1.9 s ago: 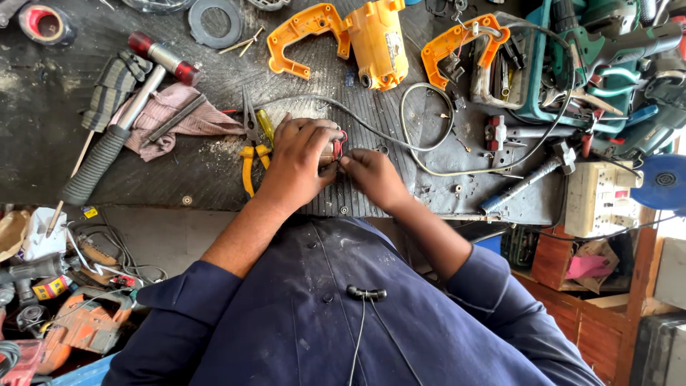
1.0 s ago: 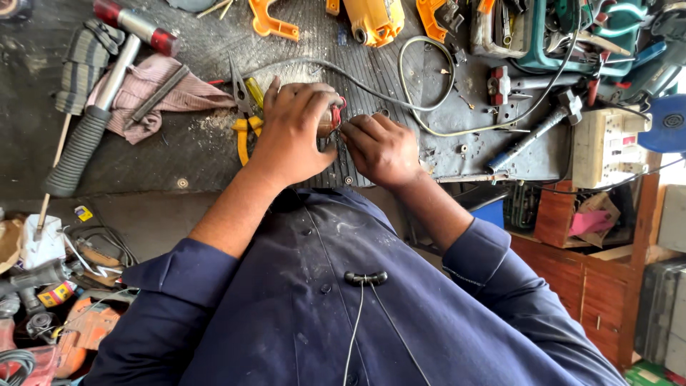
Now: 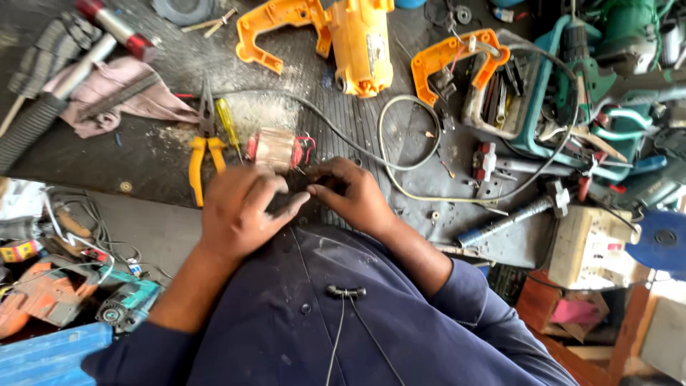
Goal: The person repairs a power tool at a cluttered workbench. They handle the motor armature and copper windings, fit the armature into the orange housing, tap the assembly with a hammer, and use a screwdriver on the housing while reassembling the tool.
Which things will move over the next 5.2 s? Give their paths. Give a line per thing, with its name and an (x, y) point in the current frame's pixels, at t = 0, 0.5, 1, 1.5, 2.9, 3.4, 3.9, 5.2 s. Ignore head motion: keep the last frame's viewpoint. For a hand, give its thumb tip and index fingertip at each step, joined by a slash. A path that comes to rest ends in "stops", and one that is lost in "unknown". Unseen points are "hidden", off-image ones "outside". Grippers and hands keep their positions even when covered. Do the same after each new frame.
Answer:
copper-wound motor stator with red ends: (277, 150) (277, 150) (277, 150) (284, 140) (295, 135) (296, 139) (296, 139) (281, 143)
left hand: (308, 196)/(285, 184) (297, 183)/(286, 167) (297, 178)/(294, 171) (303, 174)/(295, 163) (309, 167)/(309, 158) (311, 161)/(307, 159) (313, 160)/(309, 160) unknown
right hand: (306, 187)/(306, 167) (292, 181)/(298, 160) (308, 173)/(318, 166) (319, 172)/(319, 164) (321, 176)/(324, 159) (325, 176)/(327, 162) (325, 175)/(326, 165) (327, 167)/(327, 161)

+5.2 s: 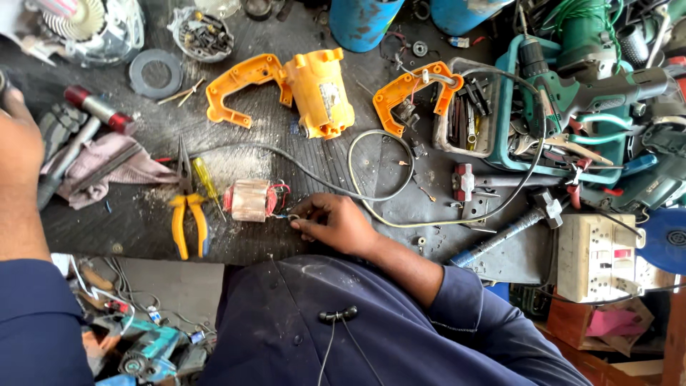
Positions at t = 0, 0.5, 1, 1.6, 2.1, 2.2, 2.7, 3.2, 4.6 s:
black electrical tape roll: (258, 7) (258, 7) (275, 5) (274, 265) (208, 359) (194, 374) (245, 382) (278, 251) (286, 224)
right hand: (296, 226)/(297, 218) (288, 216)/(287, 210) (303, 211)/(298, 204) (268, 310)/(265, 292) outside outside outside (313, 246)/(313, 229) (300, 217)/(295, 211)

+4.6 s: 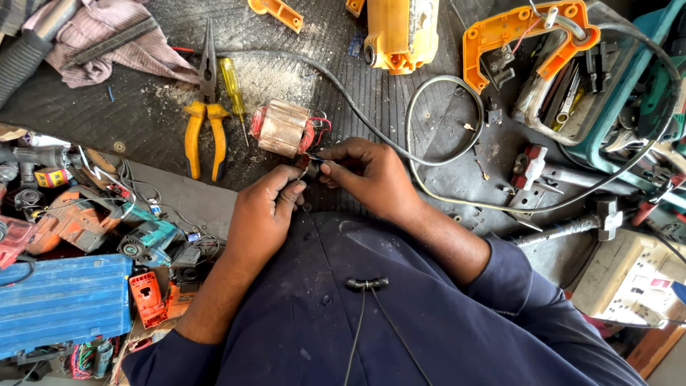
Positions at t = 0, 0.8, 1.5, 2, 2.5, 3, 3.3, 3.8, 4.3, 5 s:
black electrical tape roll: (307, 168) (327, 158) (315, 167) (312, 174) (310, 182) (321, 168) (320, 137) (315, 149) (309, 162) (303, 185)
left hand: (303, 184)/(300, 178) (322, 185)/(319, 147) (302, 197)/(315, 144) (311, 186)/(296, 166) (316, 192)/(297, 185) (328, 200)/(321, 162) (327, 158)/(325, 140) (307, 188)/(302, 157) (322, 199)/(314, 156) (312, 204)/(306, 181)
right hand: (327, 169)/(322, 158) (332, 164)/(326, 161) (325, 171)/(333, 162) (328, 171)/(333, 159) (327, 168)/(328, 161) (331, 179)/(336, 167) (327, 172)/(336, 163) (322, 175)/(330, 168) (318, 177)/(316, 172) (316, 180)/(319, 170)

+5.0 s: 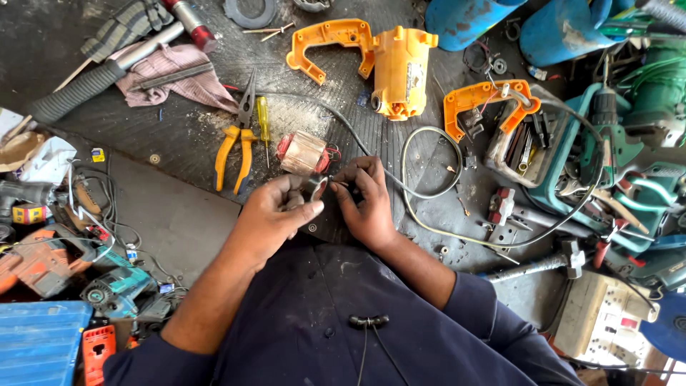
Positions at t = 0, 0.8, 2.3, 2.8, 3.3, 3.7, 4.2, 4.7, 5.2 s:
black electrical tape roll: (315, 189) (328, 174) (321, 194) (342, 184) (317, 201) (314, 195) (332, 174) (314, 200) (317, 199)
left hand: (322, 204)/(317, 188) (328, 183)/(323, 166) (324, 222)/(328, 187) (358, 188)/(355, 170) (327, 220)/(311, 199) (314, 203)/(305, 199) (331, 188)/(322, 164) (318, 211)/(308, 191) (317, 216)/(305, 209)
right hand: (329, 181)/(333, 171) (322, 186)/(328, 174) (330, 190)/(334, 186) (337, 195)/(339, 187) (330, 187)/(332, 183) (325, 186)/(330, 181) (329, 189)/(335, 186) stops

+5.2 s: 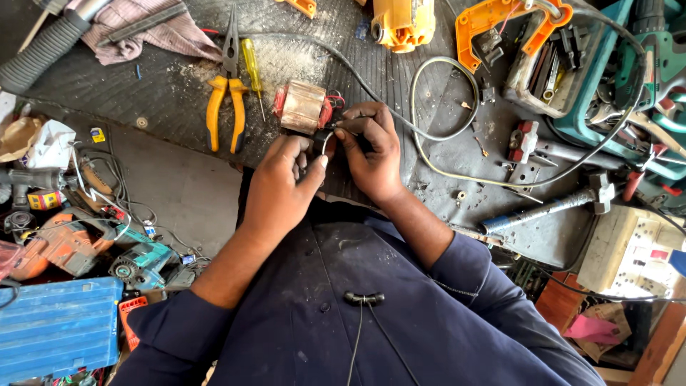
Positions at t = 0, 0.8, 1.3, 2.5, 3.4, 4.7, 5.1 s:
copper-wound motor stator with red ends: (302, 106) (302, 106) (302, 106) (302, 106) (316, 105) (312, 108) (311, 109)
black electrical tape roll: (324, 144) (339, 117) (304, 165) (334, 142) (360, 140) (347, 144) (338, 152)
left hand: (325, 162)/(312, 156) (344, 122)/(349, 102) (320, 160)/(313, 133) (319, 156)/(320, 132) (327, 132)/(339, 113) (318, 144)/(328, 128) (316, 151)/(326, 130)
right hand: (336, 127)/(342, 125) (338, 133)/(342, 130) (336, 134)/(341, 129) (338, 138)/(342, 132) (345, 138)/(359, 119) (345, 159)/(334, 146) (340, 144)/(350, 133)

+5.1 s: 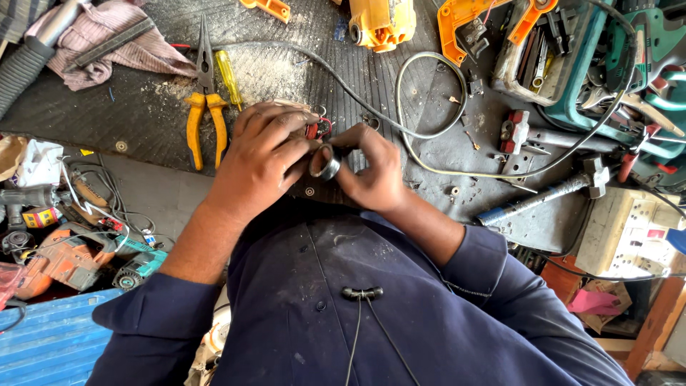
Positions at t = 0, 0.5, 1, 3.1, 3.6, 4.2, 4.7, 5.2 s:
copper-wound motor stator with red ends: (295, 121) (293, 120) (278, 127) hidden (292, 127) stops
black electrical tape roll: (326, 162) (337, 137) (318, 143) hidden (338, 145) (335, 136) (325, 152) (309, 164)
left hand: (303, 163)/(310, 143) (314, 150)/(316, 149) (302, 155)/(306, 144) unknown
right hand: (327, 153)/(336, 142) (338, 130)/(360, 132) (328, 169)/(321, 158) (344, 167)/(351, 140) (341, 150)/(330, 163) (329, 138)/(325, 160) (339, 143)/(341, 142) (309, 148)/(312, 150)

